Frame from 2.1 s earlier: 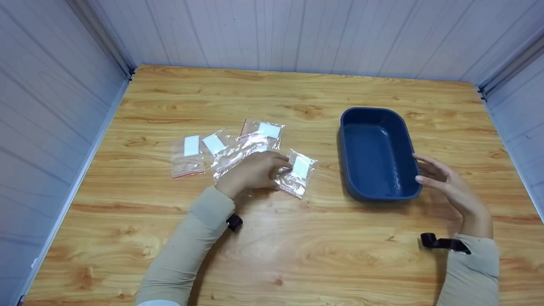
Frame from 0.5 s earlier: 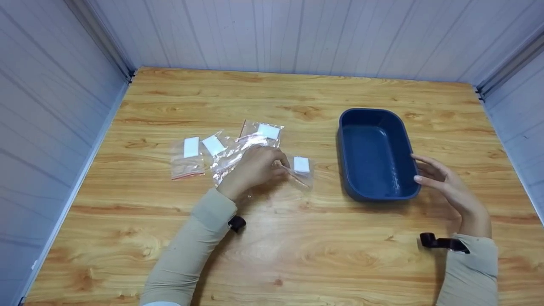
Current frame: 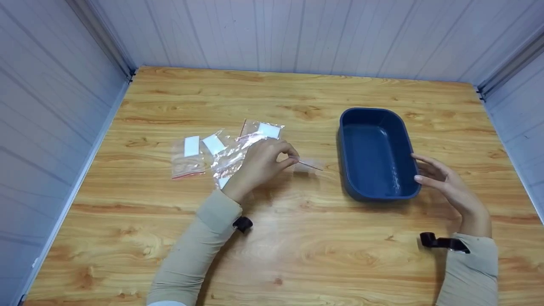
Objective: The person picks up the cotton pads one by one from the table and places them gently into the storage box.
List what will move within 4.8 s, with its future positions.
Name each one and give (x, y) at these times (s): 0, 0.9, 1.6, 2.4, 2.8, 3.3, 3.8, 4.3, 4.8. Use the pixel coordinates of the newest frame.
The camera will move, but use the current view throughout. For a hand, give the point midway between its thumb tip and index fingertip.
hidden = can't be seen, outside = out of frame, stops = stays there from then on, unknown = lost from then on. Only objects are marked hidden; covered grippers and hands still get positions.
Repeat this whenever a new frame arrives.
cotton pad in clear zip bag: (308, 167) (337, 151) (364, 154) (380, 171) (376, 175) (359, 179) stops
left hand: (295, 158) (321, 146) (347, 149) (365, 161) (365, 163) (365, 159) (359, 160) (341, 163) (324, 164)

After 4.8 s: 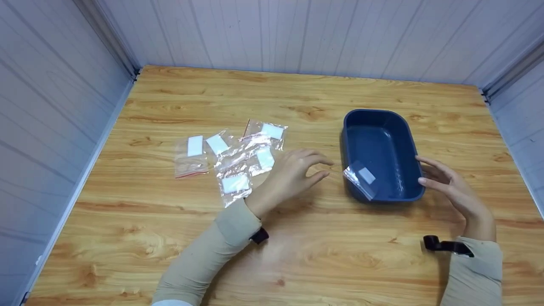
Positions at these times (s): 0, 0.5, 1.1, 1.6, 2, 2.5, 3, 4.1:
left hand: (328, 166) (305, 157) (279, 155) (255, 157) (238, 158) (221, 161) (204, 165) (193, 167)

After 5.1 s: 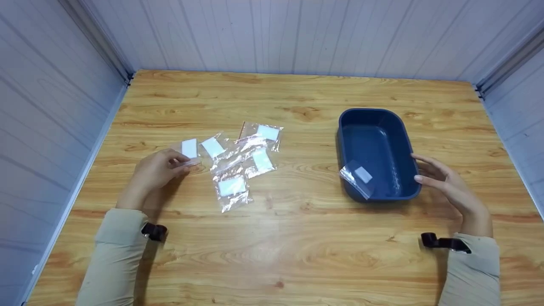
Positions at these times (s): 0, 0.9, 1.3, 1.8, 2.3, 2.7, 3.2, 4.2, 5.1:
cotton pad in clear zip bag: (187, 155) (188, 152) (194, 151) (207, 153) (221, 150) (236, 149) (252, 149) (281, 150) (321, 149)
left hand: (186, 164) (182, 154) (186, 153) (198, 155) (211, 152) (225, 152) (241, 153) (271, 150) (305, 148)

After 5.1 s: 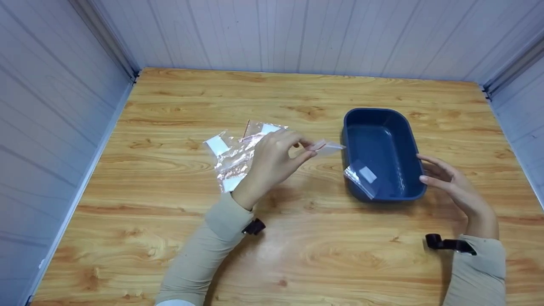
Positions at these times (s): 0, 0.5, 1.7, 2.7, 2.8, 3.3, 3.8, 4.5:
cotton pad in clear zip bag: (326, 149) (351, 150) (375, 182) (371, 173) stops
left hand: (310, 147) (334, 148) (368, 180) (372, 191) (373, 190) (366, 181) (349, 178) (312, 173)

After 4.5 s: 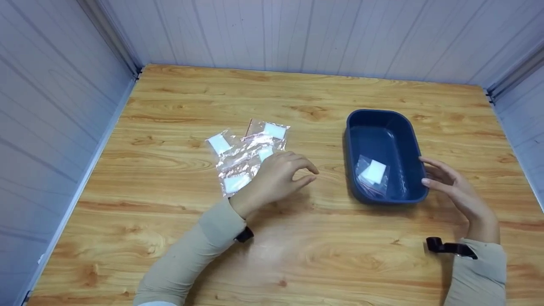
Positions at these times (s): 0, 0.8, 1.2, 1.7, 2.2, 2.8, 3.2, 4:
left hand: (314, 174) (280, 178) (267, 183) (254, 189) (243, 194) (234, 200) stops

